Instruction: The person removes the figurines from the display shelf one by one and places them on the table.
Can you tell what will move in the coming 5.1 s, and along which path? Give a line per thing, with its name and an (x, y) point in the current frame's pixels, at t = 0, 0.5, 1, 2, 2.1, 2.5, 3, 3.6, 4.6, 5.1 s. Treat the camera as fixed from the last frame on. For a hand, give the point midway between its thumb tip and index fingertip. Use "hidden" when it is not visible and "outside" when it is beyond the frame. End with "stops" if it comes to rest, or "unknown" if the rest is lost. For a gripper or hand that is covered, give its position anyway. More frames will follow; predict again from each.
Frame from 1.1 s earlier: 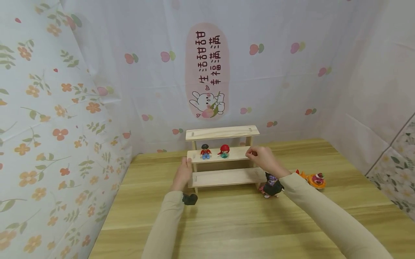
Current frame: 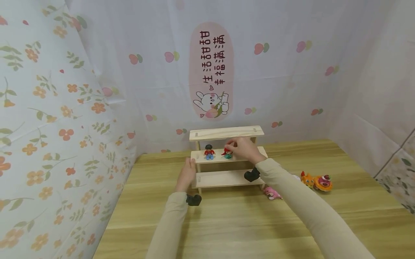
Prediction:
red-haired mermaid figurine: (228, 152) (228, 153) (234, 156) (257, 184) (258, 186) (257, 191) stops
right hand: (228, 147) (229, 149) (235, 151) (257, 180) (258, 183) (257, 189) (259, 189) (260, 191) (254, 182) (241, 172)

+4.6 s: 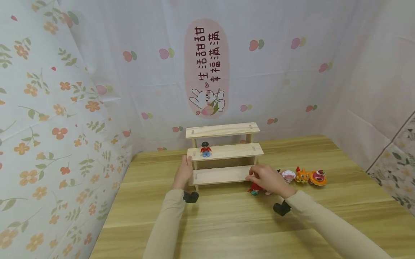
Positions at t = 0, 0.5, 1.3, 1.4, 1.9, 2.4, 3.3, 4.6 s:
boy figurine in red jacket: (206, 149) (206, 149) (206, 149) (206, 149) (206, 149) (205, 149) (216, 153) (242, 186)
right hand: (250, 179) (237, 169) (216, 151) (214, 150) (208, 143) (203, 145) (214, 149) (241, 181)

